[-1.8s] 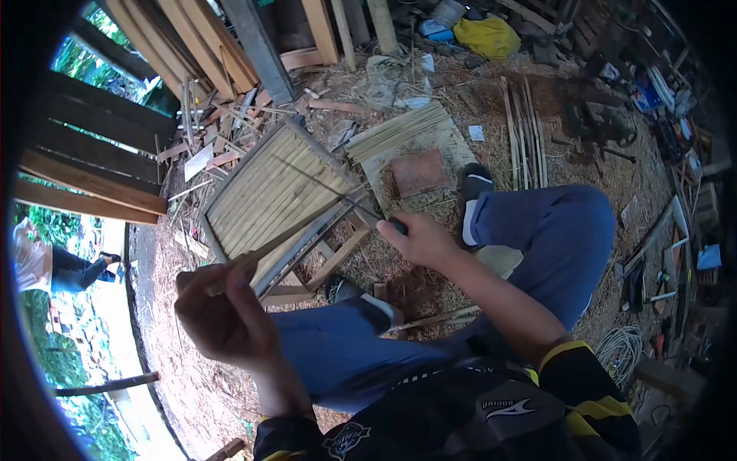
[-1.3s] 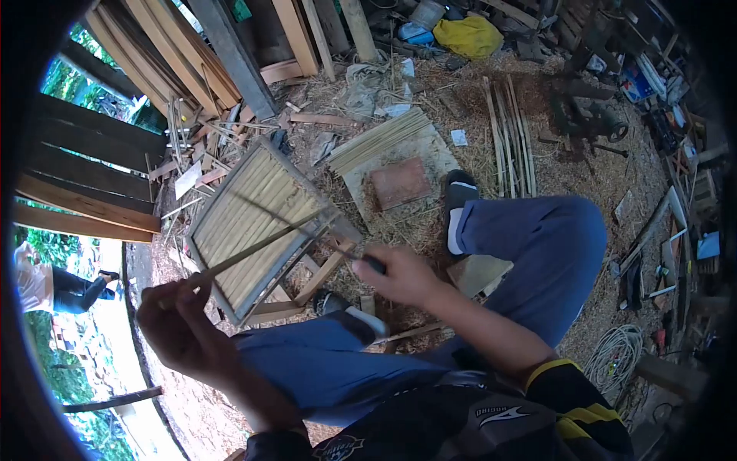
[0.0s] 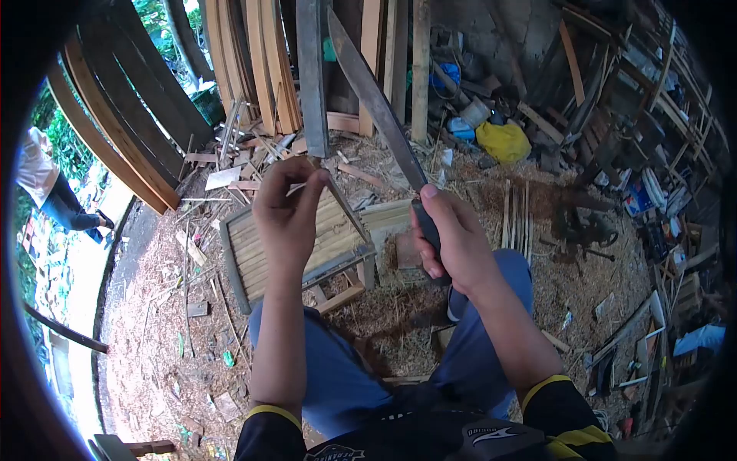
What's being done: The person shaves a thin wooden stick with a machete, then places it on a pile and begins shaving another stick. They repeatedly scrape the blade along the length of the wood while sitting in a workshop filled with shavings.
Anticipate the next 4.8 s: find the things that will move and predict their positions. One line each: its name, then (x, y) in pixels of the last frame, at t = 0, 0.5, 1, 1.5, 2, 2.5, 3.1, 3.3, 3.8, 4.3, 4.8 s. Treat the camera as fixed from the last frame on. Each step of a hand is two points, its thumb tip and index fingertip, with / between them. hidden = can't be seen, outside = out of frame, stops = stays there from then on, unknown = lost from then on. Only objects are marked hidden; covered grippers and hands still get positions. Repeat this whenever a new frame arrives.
machete with black handle: (394, 138) (347, 99) (340, 83) (346, 90) (380, 110) (385, 152) (394, 163) (396, 163) (386, 167) (376, 185) (363, 196)
thin wooden stick: (335, 198) (349, 186) (344, 170) (350, 166) (352, 168) (339, 183) (343, 191) stops
left hand: (319, 175)/(312, 167) (341, 160)/(339, 151) (340, 150)/(334, 139) (343, 147)/(342, 135) (335, 143)/(335, 119) (324, 153)/(319, 128) (329, 157)/(323, 139) (326, 157)/(319, 137) (323, 160)/(315, 141) (318, 164)/(309, 144) (321, 172)/(312, 151)
right hand: (428, 186)/(417, 224) (398, 148)/(396, 196) (388, 135)/(378, 180) (390, 146)/(387, 183) (414, 155)/(404, 193) (411, 191)/(401, 227) (416, 198)/(407, 232) (417, 198)/(408, 231) (410, 203)/(404, 237) (398, 218)/(395, 250) (384, 230)/(381, 260)

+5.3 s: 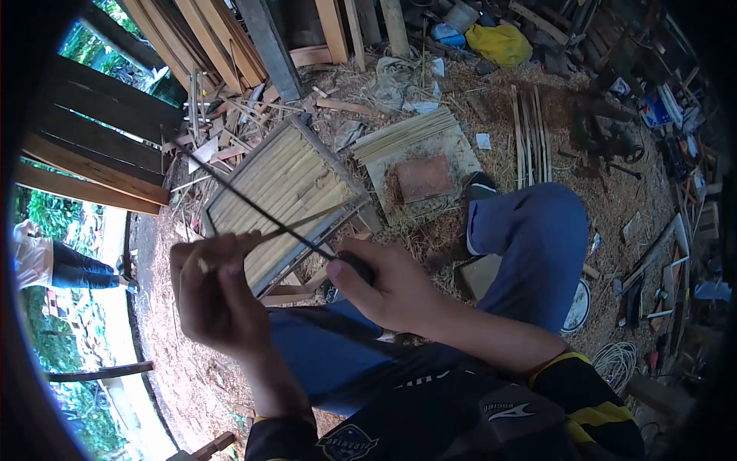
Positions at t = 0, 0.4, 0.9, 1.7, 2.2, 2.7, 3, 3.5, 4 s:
machete with black handle: (274, 221) (255, 239) (272, 235) (317, 212) (351, 220) (358, 212) (362, 213) (313, 227) (362, 218)
thin wooden stick: (280, 232) (268, 260) (273, 260) (270, 256) (263, 250) (264, 248) (261, 244) (262, 245) (254, 243)
left hand: (224, 253)/(219, 232) (222, 288)/(217, 272) (228, 290)/(227, 276) (209, 284)/(209, 271) (200, 274)/(204, 262) (209, 268)/(213, 256) (203, 262)/(209, 253) (201, 267)/(200, 251) (194, 264)/(194, 248)
right hand: (328, 270)/(349, 279) (326, 290)/(350, 288) (341, 273)/(357, 278) (370, 254)/(381, 254) (391, 251)/(399, 253) (400, 244)/(412, 252) (405, 244)/(415, 252) (371, 263)/(385, 267) (394, 243)/(399, 248)

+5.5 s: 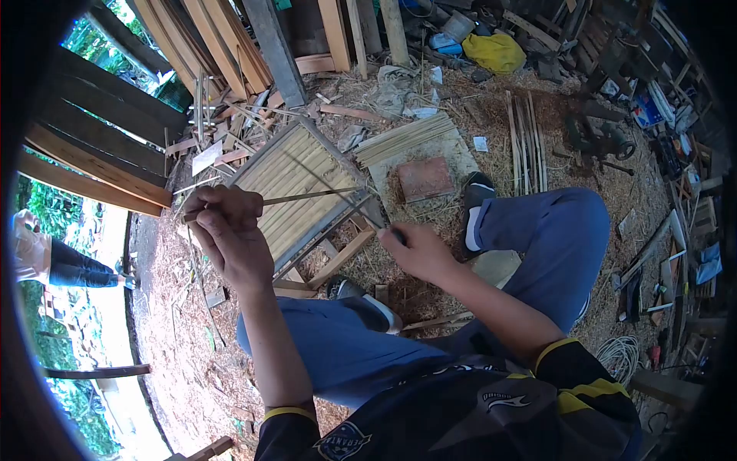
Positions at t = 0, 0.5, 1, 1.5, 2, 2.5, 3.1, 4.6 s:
machete with black handle: (346, 201) (336, 204) (379, 194) (351, 195) (323, 196) (349, 203) (361, 204) (315, 191)
thin wooden stick: (274, 202) (277, 209) (278, 205) (282, 187) (293, 197) (299, 198) (291, 195) (290, 190)
left hand: (197, 215)/(219, 198) (203, 237)/(231, 226) (204, 227)/(230, 218) (191, 204)/(232, 202) (206, 232)/(245, 216) (213, 236)/(251, 222) (203, 228)/(243, 217) (219, 210)/(257, 203)
right hand: (382, 234)/(391, 240) (388, 230)/(400, 241) (406, 221)/(418, 240) (382, 225)/(395, 239) (370, 233)/(382, 244) (384, 232)/(392, 243) (388, 227)/(402, 246) (370, 229)/(379, 238)

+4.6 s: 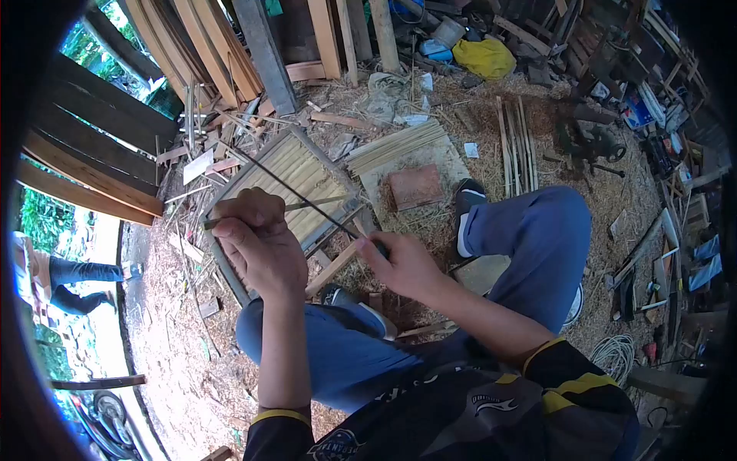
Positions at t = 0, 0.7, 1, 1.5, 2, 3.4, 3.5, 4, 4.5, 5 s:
machete with black handle: (309, 204) (318, 213) (319, 205) (370, 206) (349, 207) (294, 213) (301, 213) (310, 204) (322, 210) (350, 201)
thin wooden stick: (286, 207) (289, 209) (290, 207) (284, 206) (279, 207) (278, 213) stops
left hand: (216, 230)/(252, 220) (207, 239)/(252, 226) (209, 237)/(255, 224) (200, 234)/(246, 222) (203, 232)/(244, 217) (198, 262)/(239, 250) (200, 271)/(238, 256) (196, 274)/(231, 259) (200, 277)/(238, 258) (197, 266)/(236, 252)
right hand: (364, 241)/(373, 250) (371, 245)/(383, 252) (375, 242)/(387, 254) (393, 231)/(408, 245) (388, 236)/(403, 252) (340, 245)/(357, 254) (345, 241)/(362, 252) (346, 231)/(363, 240) (363, 229)/(379, 239) (378, 224)/(394, 235)

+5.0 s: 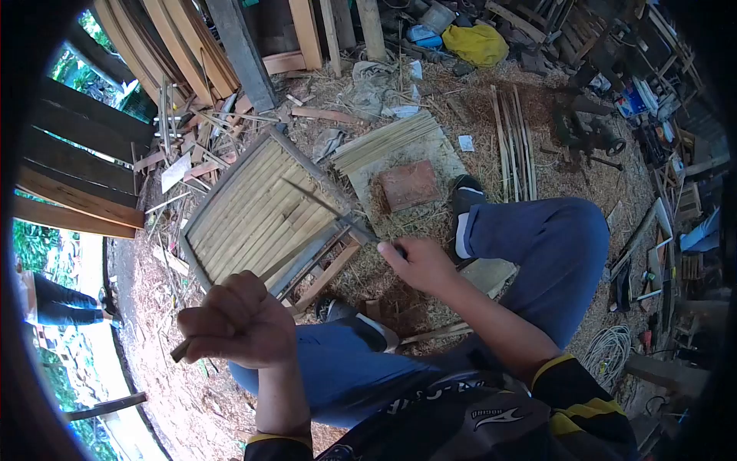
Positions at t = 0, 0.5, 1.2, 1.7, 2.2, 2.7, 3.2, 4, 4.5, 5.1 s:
machete with black handle: (344, 220) (359, 216) (329, 230) (335, 224) (310, 252) (349, 223) (306, 254) (360, 224) (355, 218) (313, 245)
thin wooden stick: (265, 277) (264, 274) (279, 284) (270, 284) (286, 291) (284, 294) (296, 298) (284, 298) (285, 296) (276, 312)
left hand: (183, 363)/(223, 330) (177, 360)/(219, 326) (195, 393)/(245, 346) (172, 383)/(233, 337) (208, 411)/(255, 351) (204, 408)/(251, 354) (210, 412)/(259, 360) (199, 407)/(246, 358) (197, 406)/(248, 357) (196, 417)/(249, 364)
right hand: (380, 248)/(396, 255) (393, 245)/(414, 258) (377, 263)/(390, 265) (380, 259)/(389, 260) (371, 278)/(386, 281) (382, 260)/(388, 260) (368, 279)/(381, 277) (384, 250)/(395, 255) (383, 241)/(402, 254) (360, 278)/(376, 282)

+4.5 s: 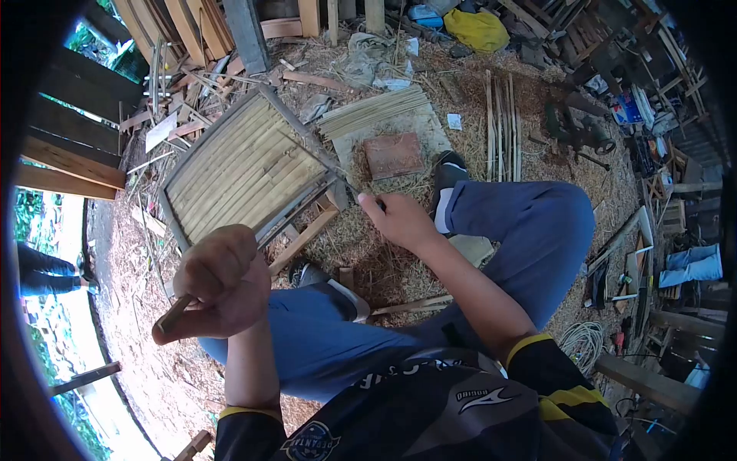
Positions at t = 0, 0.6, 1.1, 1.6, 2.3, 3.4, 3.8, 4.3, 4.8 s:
machete with black handle: (336, 174) (291, 193) (331, 186) (332, 177) (281, 202) (314, 193) (342, 182) (355, 180) (326, 190)
thin wooden stick: (256, 229) (245, 244) (245, 248) (228, 239) (234, 241) (251, 238) (244, 234) (227, 233) (208, 246)
left hand: (151, 347)/(211, 296) (150, 361)/(211, 305) (171, 373)/(227, 312) (135, 337)/(194, 288) (125, 321)/(188, 288) (139, 343)/(202, 283) (135, 332)/(199, 275) (122, 314)/(188, 267) (124, 312)/(191, 265)
right hand: (362, 198)/(381, 215) (336, 228)/(351, 237) (347, 212)/(357, 223) (354, 207)/(364, 215) (333, 235)/(353, 245) (359, 217)/(377, 228) (374, 203)/(392, 216) (384, 197)/(408, 212) (359, 206)/(377, 212)

